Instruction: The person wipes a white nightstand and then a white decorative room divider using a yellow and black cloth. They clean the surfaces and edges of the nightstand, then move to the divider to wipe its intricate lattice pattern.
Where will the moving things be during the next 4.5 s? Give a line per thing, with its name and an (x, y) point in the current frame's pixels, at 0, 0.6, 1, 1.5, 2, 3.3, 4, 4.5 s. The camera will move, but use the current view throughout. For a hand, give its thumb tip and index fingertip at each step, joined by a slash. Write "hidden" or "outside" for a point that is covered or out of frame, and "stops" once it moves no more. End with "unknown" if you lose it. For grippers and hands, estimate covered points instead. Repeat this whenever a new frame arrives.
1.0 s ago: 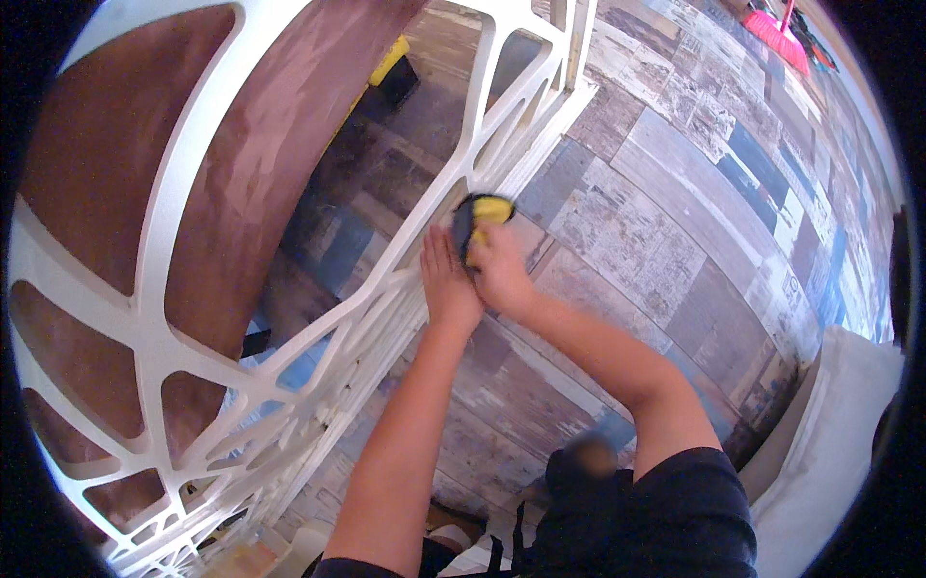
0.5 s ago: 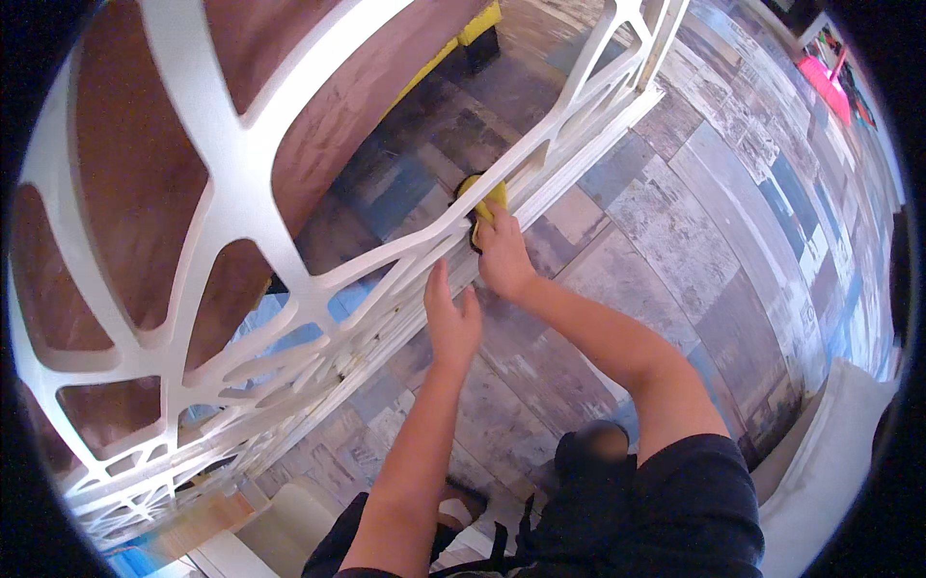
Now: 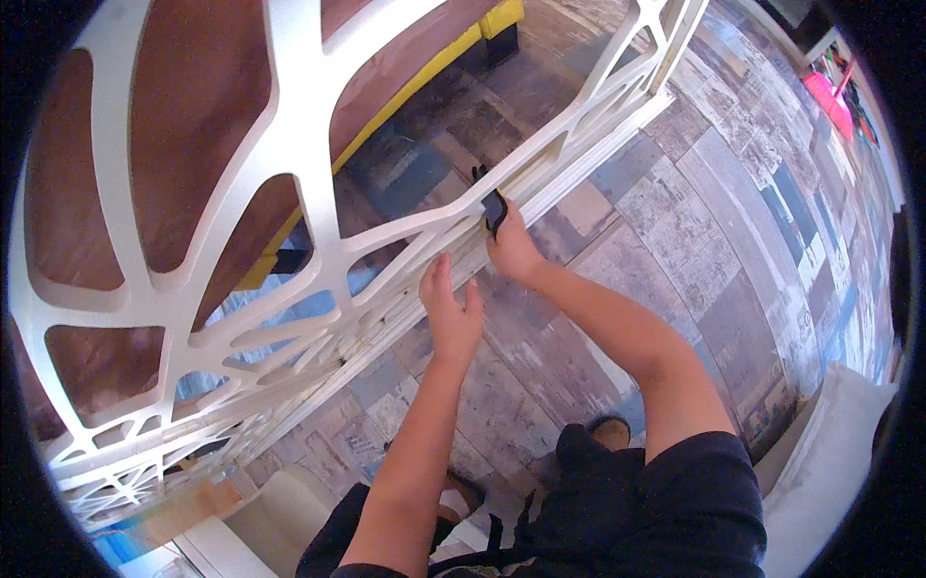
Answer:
yellow and black cloth: (492, 205) (438, 262) (418, 261) (459, 254) (386, 289) (394, 307) (388, 316) (372, 318)
left hand: (470, 284)/(445, 253) (419, 287)/(418, 271) (391, 288)/(400, 274) (392, 293)/(393, 304) (371, 307)/(382, 297) (386, 348)/(365, 321) (365, 346)/(365, 334) (363, 372)/(363, 360)
right hand: (493, 237)/(495, 200) (454, 289)/(440, 270) (430, 287)/(426, 267) (480, 283)/(465, 265) (403, 314)/(388, 285) (408, 316)/(393, 294) (384, 337)/(390, 295) (374, 349)/(363, 327)

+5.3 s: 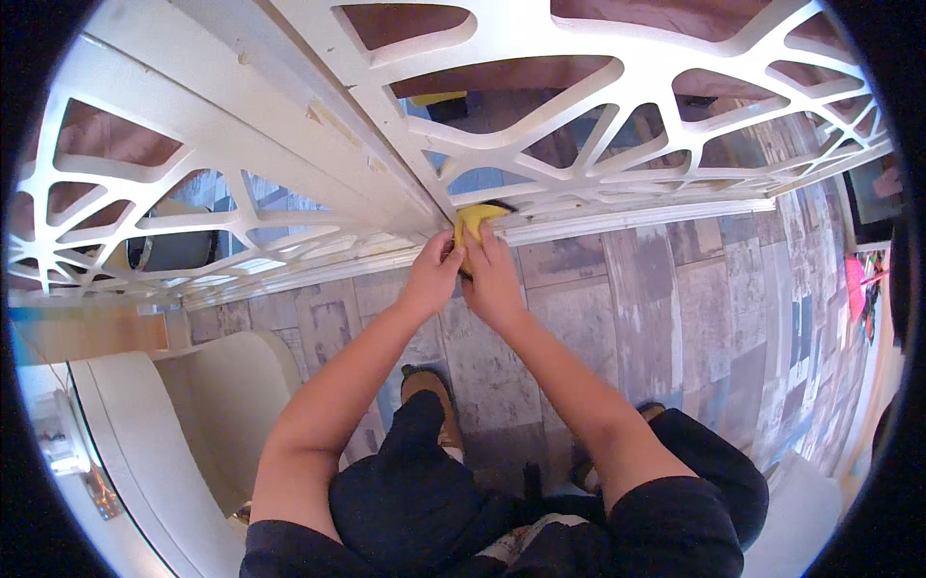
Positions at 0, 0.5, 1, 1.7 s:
yellow and black cloth: (476, 223) (473, 219) (489, 232) (345, 206)
left hand: (460, 248)/(459, 235) (464, 254)/(469, 246) (482, 271)/(470, 254) (335, 211)/(301, 189)
right hand: (470, 277)/(467, 238) (469, 257)/(467, 227) (475, 271)/(479, 242) (422, 286)/(395, 265)

